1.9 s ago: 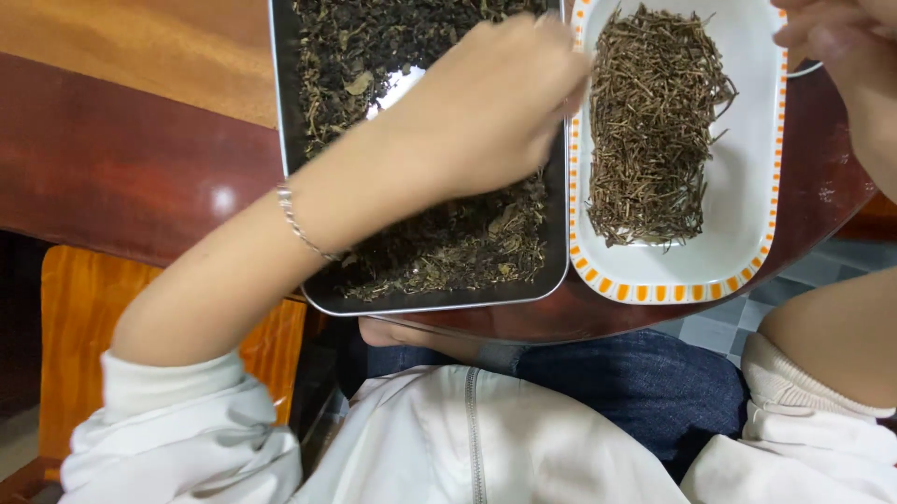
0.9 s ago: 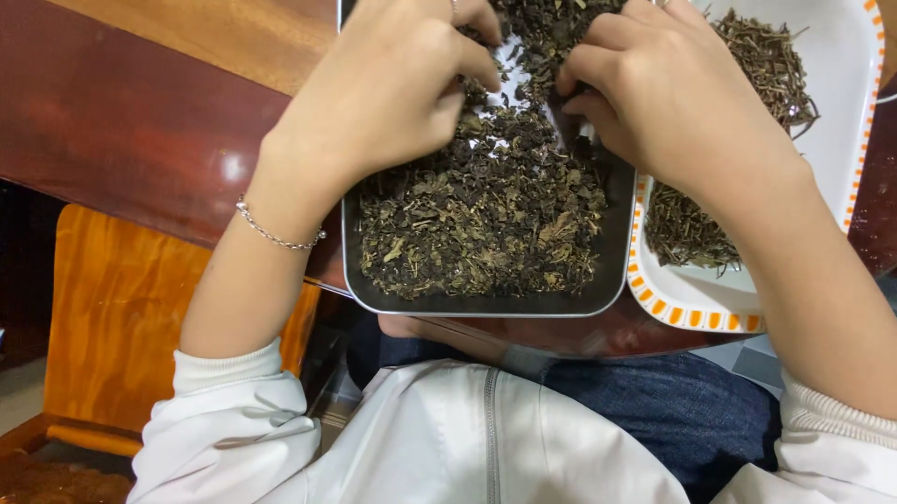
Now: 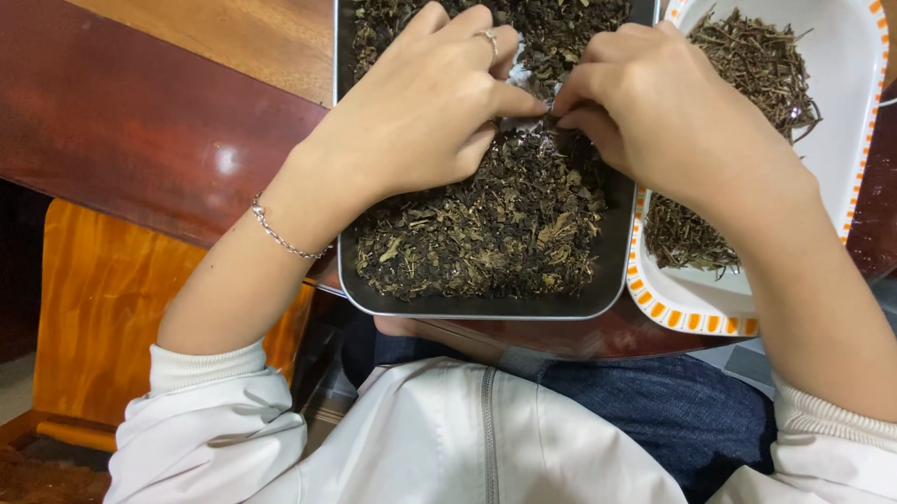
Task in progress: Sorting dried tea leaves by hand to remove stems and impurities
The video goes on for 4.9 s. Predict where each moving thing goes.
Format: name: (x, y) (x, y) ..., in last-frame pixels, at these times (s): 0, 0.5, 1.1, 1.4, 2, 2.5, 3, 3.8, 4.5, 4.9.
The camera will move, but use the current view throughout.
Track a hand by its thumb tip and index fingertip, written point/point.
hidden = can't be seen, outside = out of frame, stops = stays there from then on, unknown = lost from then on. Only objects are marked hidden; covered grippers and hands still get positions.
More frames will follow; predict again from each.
left hand: (490, 119)/(538, 105) (495, 120)/(534, 108) (489, 117)/(501, 107) (496, 93)/(502, 88) (486, 100)/(497, 96) (491, 119)/(496, 101) (491, 91)/(488, 84) (570, 112)/(570, 125) (537, 206)/(552, 178) (502, 254)/(525, 219)
right hand: (574, 118)/(563, 109) (563, 116)/(560, 111) (558, 115)/(562, 113) (563, 110)/(564, 108) (559, 105)/(555, 102) (537, 106)/(544, 102) (573, 102)/(561, 96) (575, 101)/(586, 92) (718, 189)/(698, 168) (563, 262)/(560, 243)

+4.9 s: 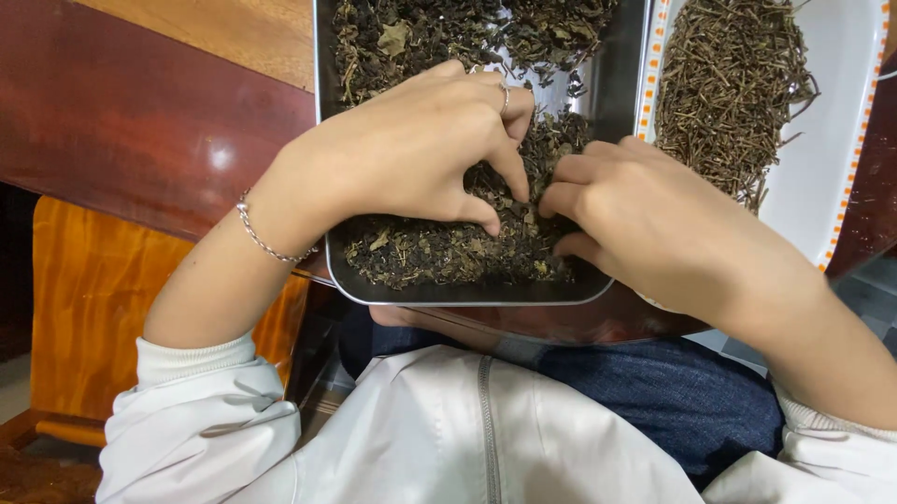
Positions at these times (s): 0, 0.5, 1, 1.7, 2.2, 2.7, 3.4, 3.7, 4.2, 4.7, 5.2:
small pinch of dried tea leaves and stems: (549, 227) (533, 198) (503, 205) (515, 251) (511, 251) (528, 240) (587, 204) (589, 212) (576, 231) (565, 306) (581, 297)
left hand: (498, 240)/(521, 203) (534, 87)/(562, 76) (489, 107)/(583, 146) (438, 239)/(508, 149) (438, 248)/(498, 153) (459, 231)/(519, 134) (494, 223)/(554, 99) (509, 252)/(555, 111) (490, 251)/(556, 120) (522, 270)/(631, 202) (555, 248)/(653, 227)
right hand: (560, 247)/(558, 227) (548, 185)/(562, 173) (577, 186)/(510, 179) (538, 271)/(547, 259) (559, 275)/(563, 281) (572, 293)/(583, 302) (644, 228)/(659, 207) (609, 210)/(611, 199) (635, 211)/(628, 216) (815, 227)/(812, 234) (737, 314)/(742, 317)

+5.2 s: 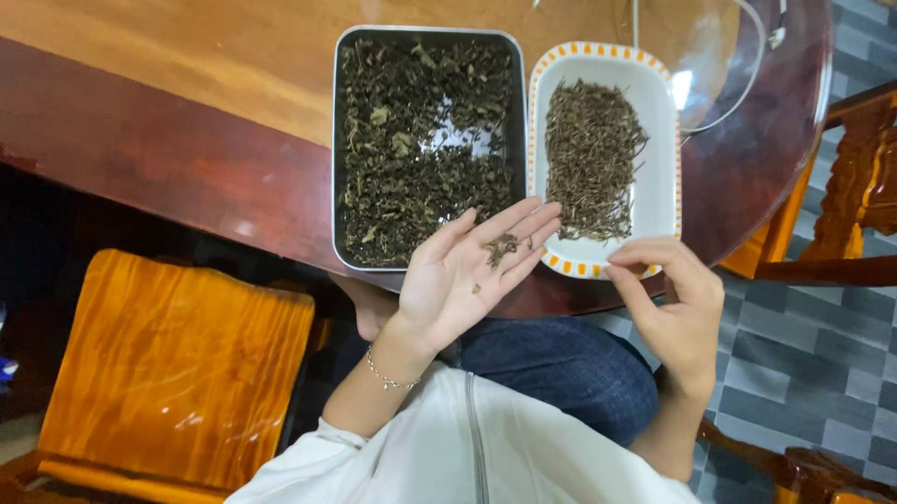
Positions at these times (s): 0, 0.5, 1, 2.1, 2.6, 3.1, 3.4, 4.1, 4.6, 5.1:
small pinch of dried tea leaves and stems: (500, 248) (496, 249) (505, 219) (494, 175) (493, 173) (497, 175) (500, 176) stops
left hand: (477, 211)/(539, 202) (474, 202)/(519, 210) (474, 171)/(532, 168) (438, 164)/(501, 119) (434, 164)/(503, 122) (442, 169)/(500, 120) (444, 169)/(502, 120) (450, 164)/(505, 116) stops
right hand: (610, 262)/(611, 262) (509, 229)/(506, 230) (522, 202)/(516, 208) (505, 181)/(503, 178) (502, 187)/(501, 179) (531, 165)/(526, 167) (591, 147)/(598, 143) (527, 147)/(520, 142) (549, 147)/(537, 150) (522, 160)/(523, 151)

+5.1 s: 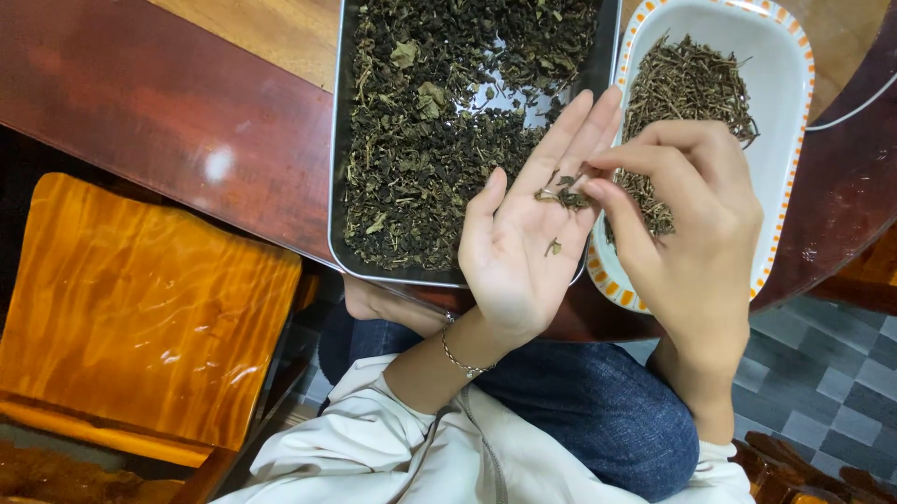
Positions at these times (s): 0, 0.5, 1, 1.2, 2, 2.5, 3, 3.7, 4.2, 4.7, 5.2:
handful of dried tea leaves: hidden hidden hidden hidden hidden hidden hidden hidden hidden (499, 138) (495, 160)
left hand: (501, 165)/(585, 98) (508, 167)/(586, 100) (512, 167)/(590, 101) (511, 167)/(591, 101) (511, 166)/(595, 101) (503, 164)/(583, 94) (494, 173)/(570, 92) (564, 174)/(570, 104) (510, 190)/(531, 150) (507, 150)/(505, 135) (464, 140)/(507, 103)
right hand: (596, 167)/(603, 156) (706, 157)/(708, 160) (553, 200)/(563, 196) (608, 181)/(611, 184) (576, 169)/(586, 160) (720, 156)/(727, 162) (553, 256)/(550, 247) (745, 169)/(736, 162) (751, 182)/(744, 171) (736, 184)/(725, 173) (645, 195)/(638, 188)

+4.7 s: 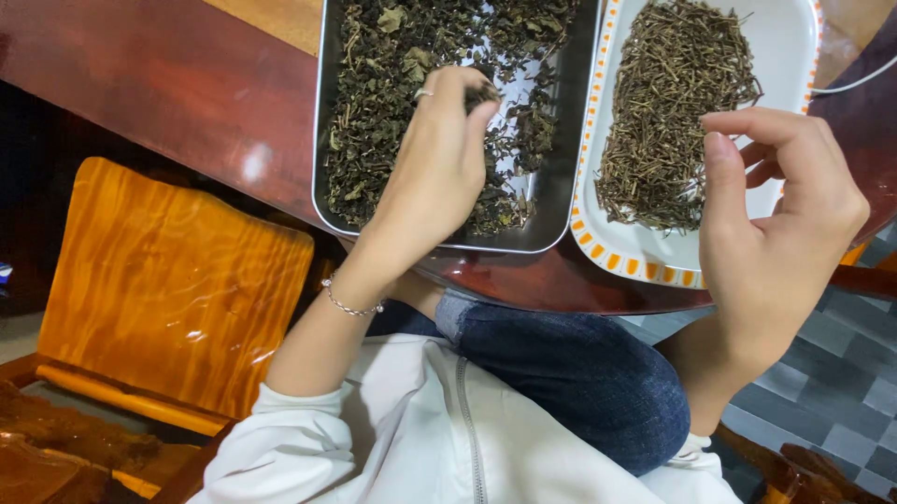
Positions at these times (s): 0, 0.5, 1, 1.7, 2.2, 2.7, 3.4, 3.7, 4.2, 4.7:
handful of dried tea leaves: (481, 98) (477, 120) (478, 123) (485, 126) (497, 138) (505, 149) (500, 137) (497, 136) (504, 141) (505, 141)
left hand: (487, 109)/(488, 96) (443, 98)/(489, 63) (444, 100)/(494, 62) (448, 99)/(498, 63) (463, 106)/(525, 80) (482, 116)/(547, 99) (467, 108)/(529, 83) (467, 106)/(528, 80) (471, 109)/(536, 86) (474, 109)/(540, 87)
right hand: (723, 135)/(710, 123) (624, 148)/(616, 140) (487, 149)/(482, 133) (566, 116)/(555, 106) (509, 173)/(500, 149) (514, 184)/(520, 179) (583, 114)/(569, 128) (515, 160)/(511, 156) (529, 164)/(520, 166) (522, 155)/(520, 161)

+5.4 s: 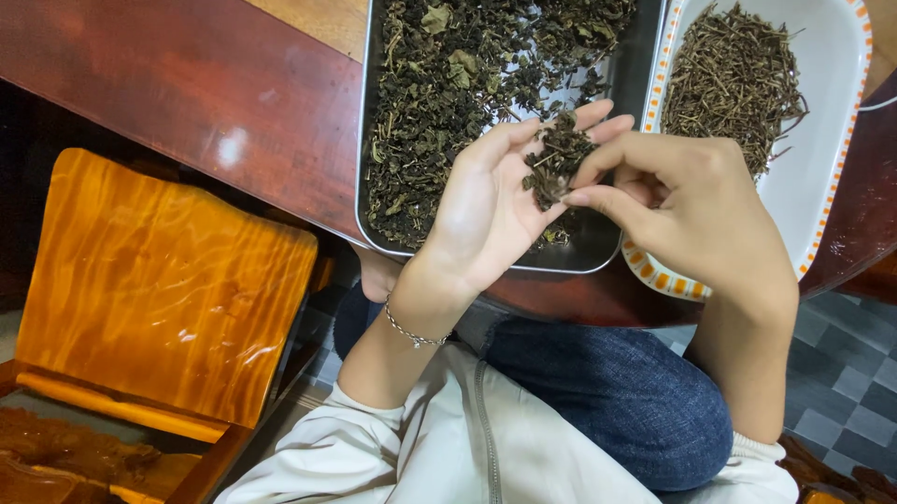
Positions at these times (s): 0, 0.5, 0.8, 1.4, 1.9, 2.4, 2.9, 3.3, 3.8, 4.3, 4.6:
handful of dried tea leaves: (559, 157) (561, 153) (560, 151) (553, 152) (551, 161) (552, 162) (552, 158) (550, 158) (550, 160) (404, 228) (267, 333)
left hand: (539, 123)/(606, 107) (536, 122)/(601, 101) (532, 119)/(599, 92) (530, 120)/(597, 93) (535, 115)/(603, 98) (539, 118)/(600, 90) (526, 114)/(595, 86) (515, 113)/(585, 84) (516, 110)/(585, 80) (366, 189)/(414, 157) (206, 288)/(224, 247)
right hand: (569, 193)/(581, 192) (674, 164)/(682, 158) (665, 188)/(665, 161) (573, 171)/(573, 171) (564, 154)/(569, 148) (629, 124)/(627, 144) (614, 129)/(604, 129) (578, 162)/(565, 154) (569, 168)/(559, 160) (419, 233)/(391, 231) (263, 302)/(243, 303)

